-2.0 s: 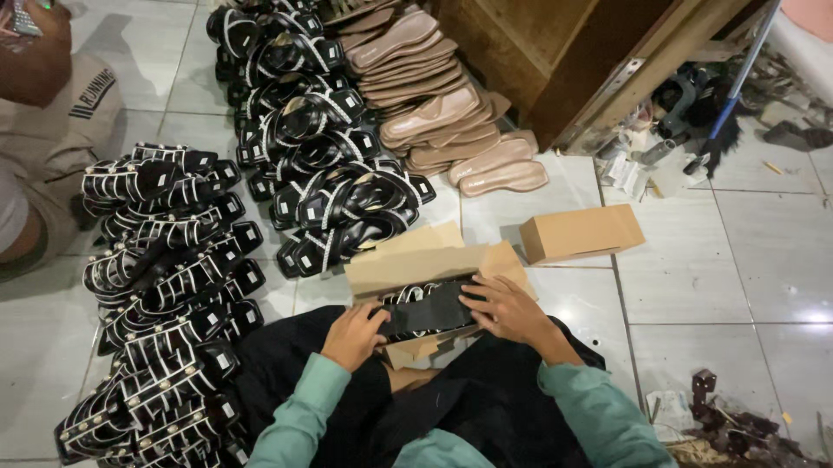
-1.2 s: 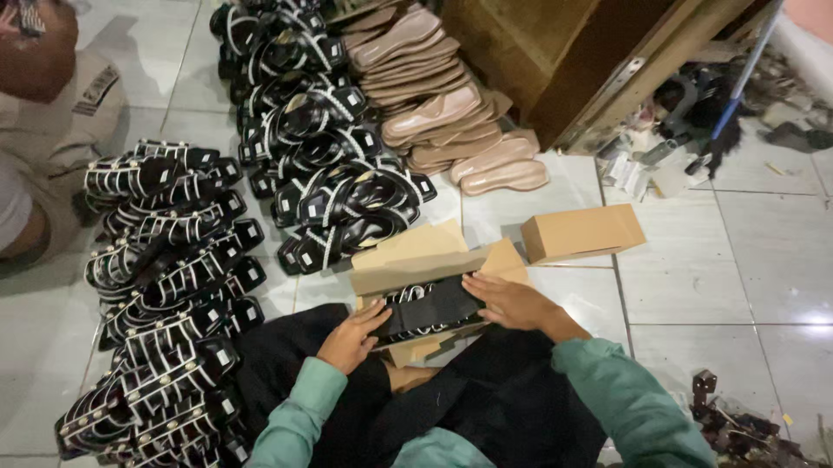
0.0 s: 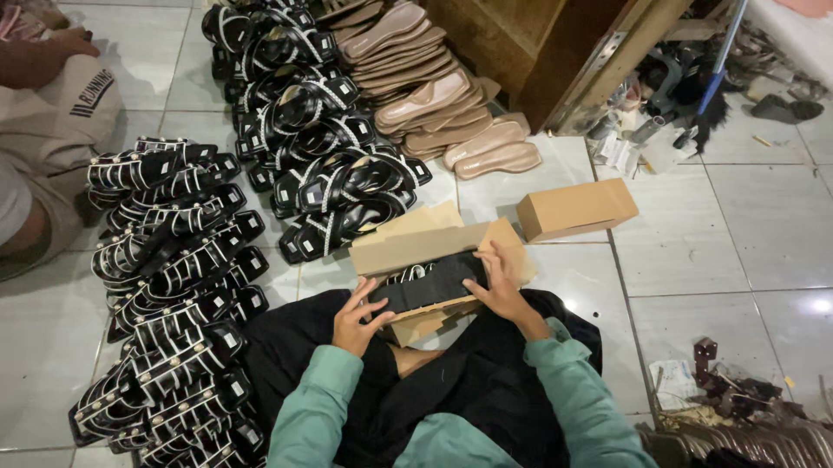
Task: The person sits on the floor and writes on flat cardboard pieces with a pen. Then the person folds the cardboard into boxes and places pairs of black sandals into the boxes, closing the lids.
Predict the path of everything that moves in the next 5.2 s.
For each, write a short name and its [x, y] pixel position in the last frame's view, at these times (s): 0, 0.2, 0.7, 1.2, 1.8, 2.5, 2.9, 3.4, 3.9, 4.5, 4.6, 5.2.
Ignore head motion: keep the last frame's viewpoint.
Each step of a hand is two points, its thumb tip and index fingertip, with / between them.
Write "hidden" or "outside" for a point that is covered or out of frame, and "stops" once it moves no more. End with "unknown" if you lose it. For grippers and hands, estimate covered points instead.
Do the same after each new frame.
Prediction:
brown cardboard shoe box: [427, 286] [425, 289] [425, 300] [437, 289] [434, 289] [574, 250] [587, 242] [582, 213] stops
pair of black sandals with white trim: [427, 285] [422, 290] [410, 299] hidden hidden hidden hidden hidden hidden hidden hidden hidden
brown cardboard shoe box: [505, 250] [505, 250] [505, 250] [505, 250] [505, 250] [505, 250] [497, 241] [515, 249] [452, 289] [440, 292] [452, 287] [445, 282]
left hand: [391, 318]/[386, 301] [394, 316]/[387, 297] [394, 318]/[351, 288] [406, 323]/[415, 308] [403, 324]/[416, 310] [399, 332]/[401, 303] [400, 334]/[427, 306] [415, 343]/[399, 316] [416, 311]/[415, 289] [410, 293]/[409, 288] [415, 298]/[401, 280] [357, 261]/[361, 254]
right hand: [467, 285]/[480, 255] [438, 282]/[445, 250] [404, 280]/[388, 245] [465, 315]/[431, 292] [480, 313]/[445, 300] [595, 263]/[594, 222] [603, 250]/[601, 214] [527, 302]/[537, 285] [462, 286]/[478, 271] [483, 301]/[481, 286] [499, 276]/[493, 273] [492, 270]/[511, 281]

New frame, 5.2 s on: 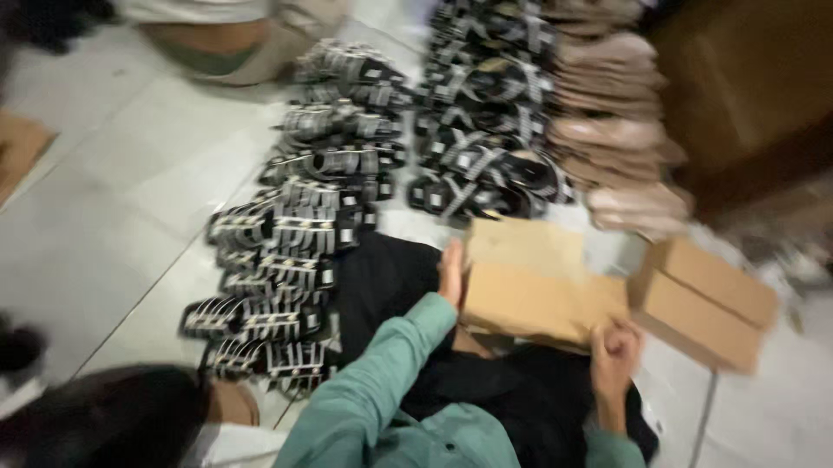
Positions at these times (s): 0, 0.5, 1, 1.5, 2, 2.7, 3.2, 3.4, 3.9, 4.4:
brown cardboard shoe box: [541, 304] [535, 289] [543, 286] stops
pair of black sandals with white trim: [260, 338] [260, 338] [260, 363] [335, 339] [570, 319] [562, 298] [565, 290] stops
left hand: [470, 242]/[472, 239] [400, 300]/[391, 289] [262, 362]/[272, 361] [336, 352]/[322, 328] [497, 268]/[500, 257] [522, 292]/[545, 266] [511, 290]/[535, 259] [505, 287]/[536, 253] [521, 266]/[549, 260] [514, 288]/[547, 259]
right hand: [595, 317]/[609, 338] [547, 341]/[561, 329] [546, 342]/[580, 321] [502, 369]/[488, 333] [671, 368]/[654, 357] [626, 341]/[622, 322] [612, 323]/[608, 310] [607, 321]/[609, 307] [593, 331]/[599, 315] [600, 324]/[608, 303]

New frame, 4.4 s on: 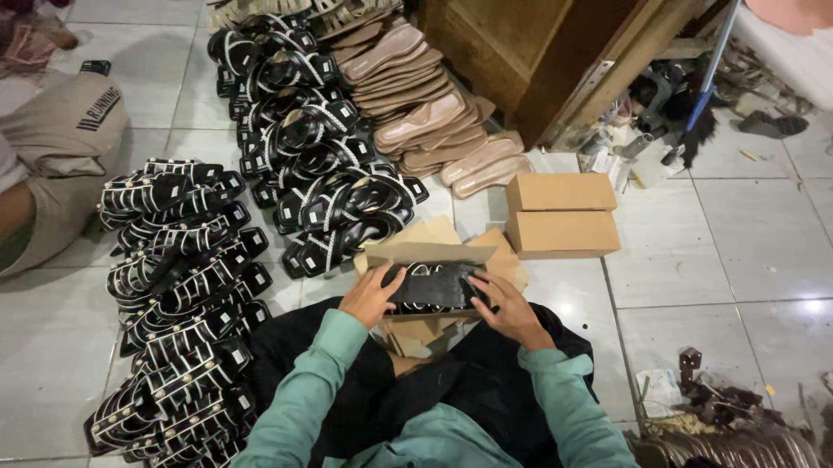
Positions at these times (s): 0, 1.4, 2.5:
left hand: [394, 309]/[404, 270] [381, 314]/[382, 291] [383, 307]/[352, 275]
right hand: [474, 303]/[470, 283] [463, 315]/[462, 278] [429, 312]/[406, 286]

